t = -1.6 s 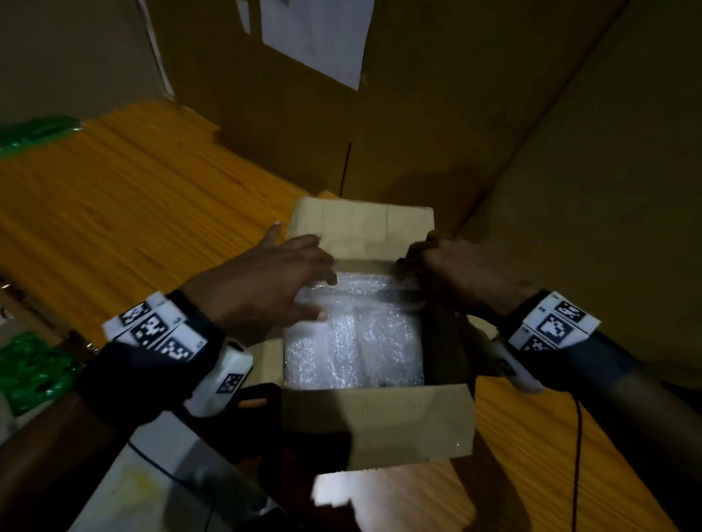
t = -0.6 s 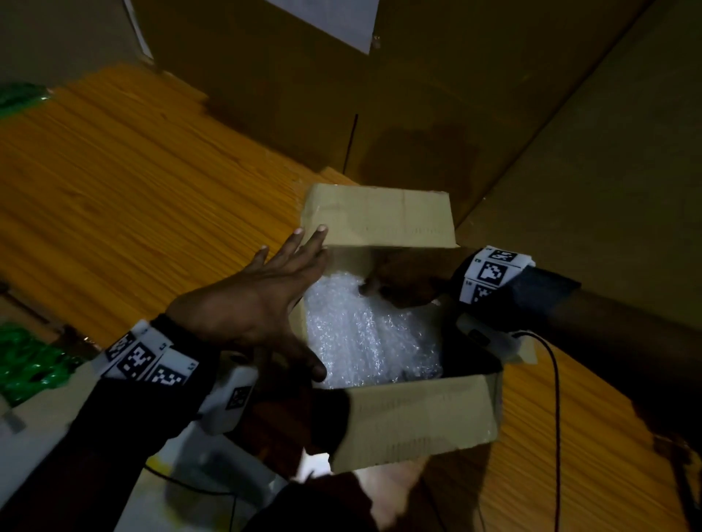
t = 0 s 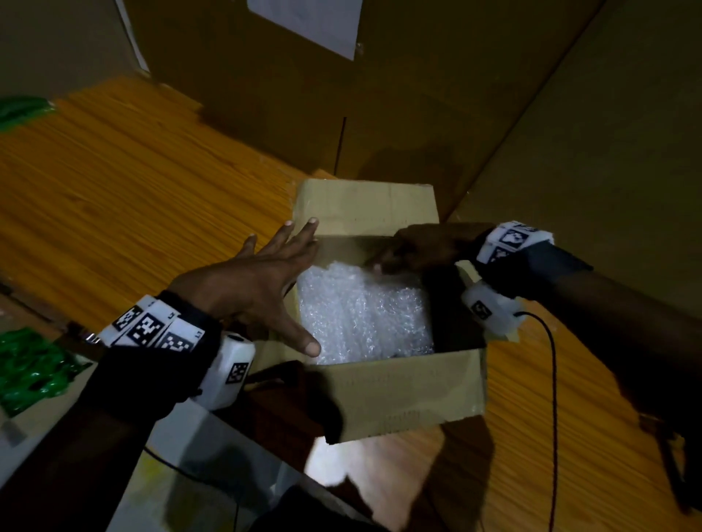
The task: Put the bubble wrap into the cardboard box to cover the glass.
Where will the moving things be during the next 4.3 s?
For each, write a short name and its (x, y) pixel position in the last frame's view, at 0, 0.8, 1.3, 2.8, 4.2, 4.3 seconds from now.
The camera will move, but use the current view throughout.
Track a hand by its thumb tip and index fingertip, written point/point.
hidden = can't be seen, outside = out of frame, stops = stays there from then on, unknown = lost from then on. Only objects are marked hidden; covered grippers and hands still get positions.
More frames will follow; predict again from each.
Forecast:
left hand: (316, 357)/(324, 241) (657, 416)/(632, 363) outside outside outside outside
right hand: (381, 272)/(371, 271) outside outside outside outside outside

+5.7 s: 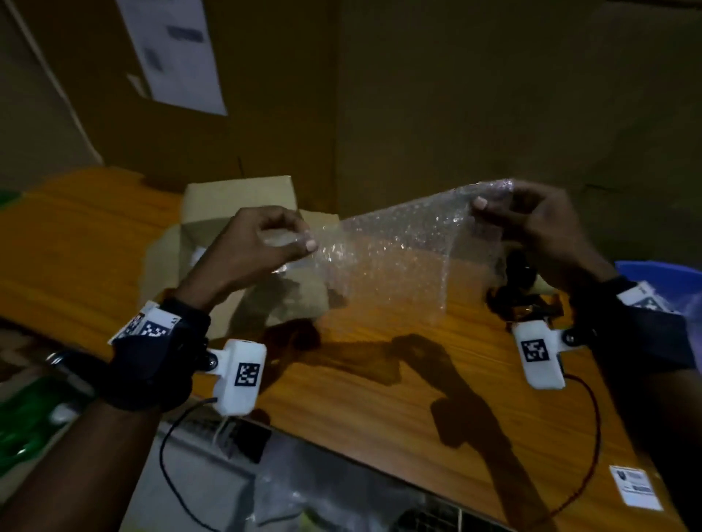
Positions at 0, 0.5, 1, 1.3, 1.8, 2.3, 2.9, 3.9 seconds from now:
clear bubble wrap sheet: (404, 258) (326, 228) (299, 227) (283, 196) (246, 191) (275, 182) (270, 231) (267, 252)
left hand: (315, 241)/(307, 235) (301, 203)/(303, 210) (266, 178)/(275, 179) (240, 151)/(252, 146) (224, 167)/(215, 132) (237, 159)/(235, 151) (249, 248)/(259, 220) (252, 276)/(253, 238)
right hand: (480, 208)/(473, 203) (404, 144)/(397, 157) (338, 185)/(353, 166) (309, 151)/(306, 154) (267, 156)/(270, 128) (282, 156)/(291, 153) (284, 254)/(280, 239) (269, 233)/(269, 227)

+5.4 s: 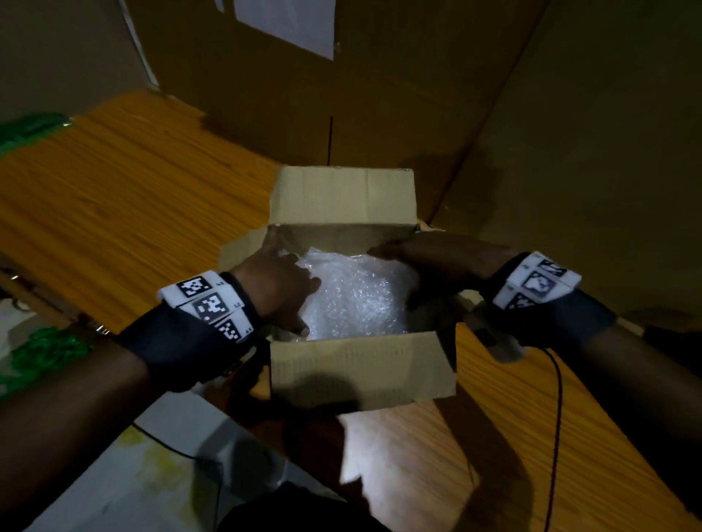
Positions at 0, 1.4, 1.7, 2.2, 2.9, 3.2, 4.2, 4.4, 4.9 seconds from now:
clear bubble wrap sheet: (356, 294) hidden hidden hidden hidden outside hidden hidden hidden
small clear bubble wrap sheet: hidden outside outside outside outside outside (423, 317) (394, 275) (353, 254)
left hand: (313, 329)/(323, 272) outside outside outside outside outside (306, 218)/(374, 242) (349, 239)/(344, 216) (317, 218)/(300, 201)
right hand: (385, 296)/(367, 258) outside outside outside outside outside (499, 247)/(490, 253) (467, 181)/(437, 164) (363, 215)/(355, 197)

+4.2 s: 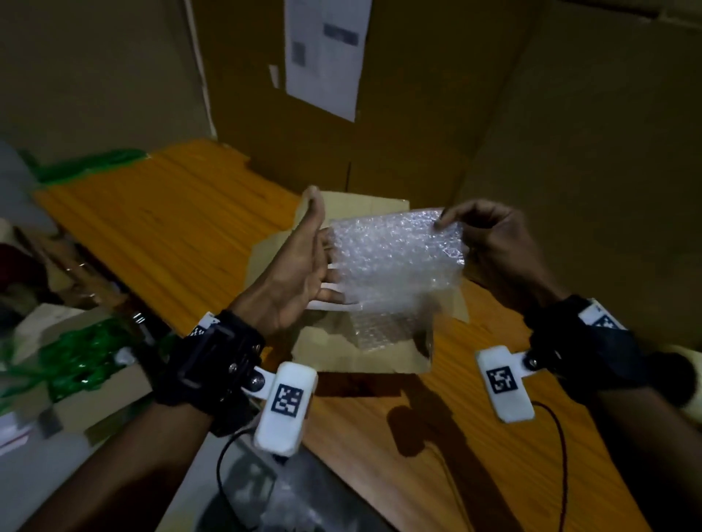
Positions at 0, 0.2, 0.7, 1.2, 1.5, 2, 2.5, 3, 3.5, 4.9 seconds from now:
small clear bubble wrap sheet: (395, 269) (378, 242) (354, 241) (354, 252) (343, 269) (323, 281) (321, 293) (321, 296) (326, 283) hidden
left hand: (323, 195)/(368, 226) (349, 218)/(348, 206) (330, 211)/(319, 201) (349, 283)/(342, 253) (320, 282)/(311, 231) (303, 310)/(294, 233) (303, 311)/(294, 232) (303, 312)/(293, 232) (310, 300)/(295, 230) outside
right hand: (452, 231)/(441, 228) (431, 186)/(409, 171) (363, 213)/(359, 206) (359, 192)/(346, 217) (351, 239)/(339, 230) (325, 271)/(311, 250) (315, 287)/(309, 266) (308, 294)/(301, 266) (330, 272)/(330, 253) outside

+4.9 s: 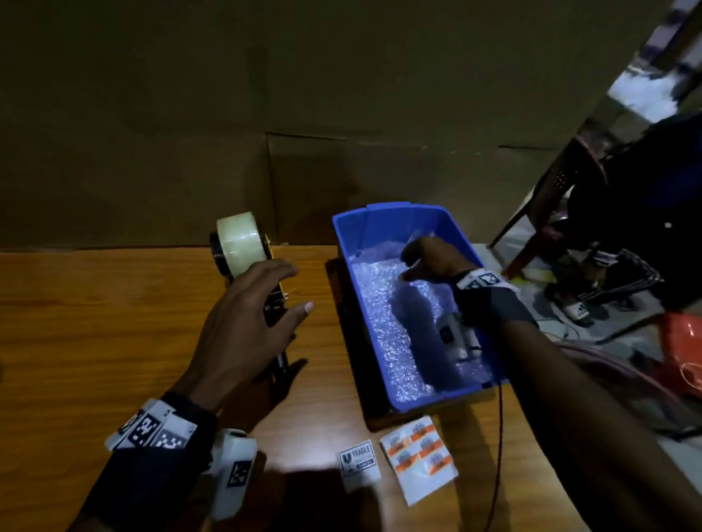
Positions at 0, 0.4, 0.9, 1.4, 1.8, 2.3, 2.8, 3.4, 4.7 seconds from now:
large clear bubble wrap sheet: (404, 324) (398, 327) (420, 300) (415, 278) (392, 275) (405, 269) (392, 287) (368, 273) (222, 237)
left hand: (314, 304)/(299, 272) (311, 293)/(301, 261) (385, 280)/(361, 226) (383, 239)/(390, 240) (343, 225)/(359, 224) (347, 227)/(363, 199) (350, 236)/(370, 225) (279, 218)/(301, 209) (56, 149)/(89, 148)
right hand: (402, 279)/(405, 265) (409, 272)/(401, 265) (437, 233)/(437, 240) (441, 223)/(463, 184) (407, 263)/(408, 249) (444, 241)/(431, 232) (427, 251)/(408, 252) (405, 279)/(392, 285) (244, 199)/(278, 217)

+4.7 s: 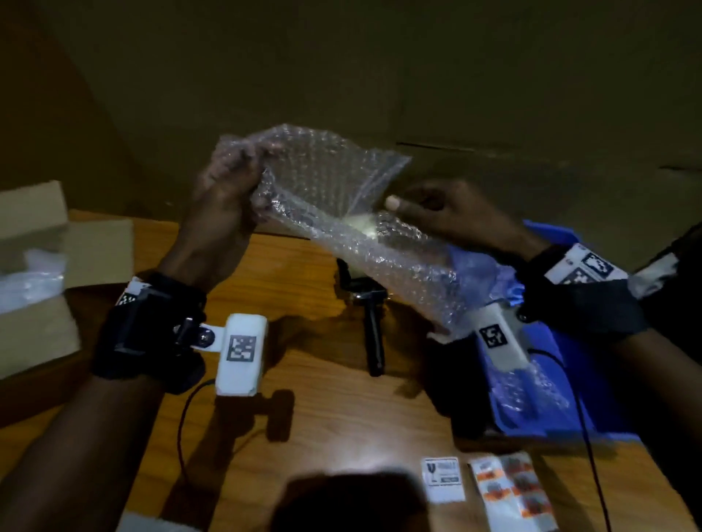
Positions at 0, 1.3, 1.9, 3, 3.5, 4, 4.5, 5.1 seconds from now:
large clear bubble wrap sheet: (362, 230) outside outside outside outside (8, 296) (22, 299) (29, 295)
left hand: (261, 149)/(281, 150) outside outside outside outside outside outside (4, 334)/outside
right hand: (384, 199)/(402, 219) outside outside outside outside (59, 312)/(25, 263) (65, 313)/(43, 262) (69, 298)/(61, 259)

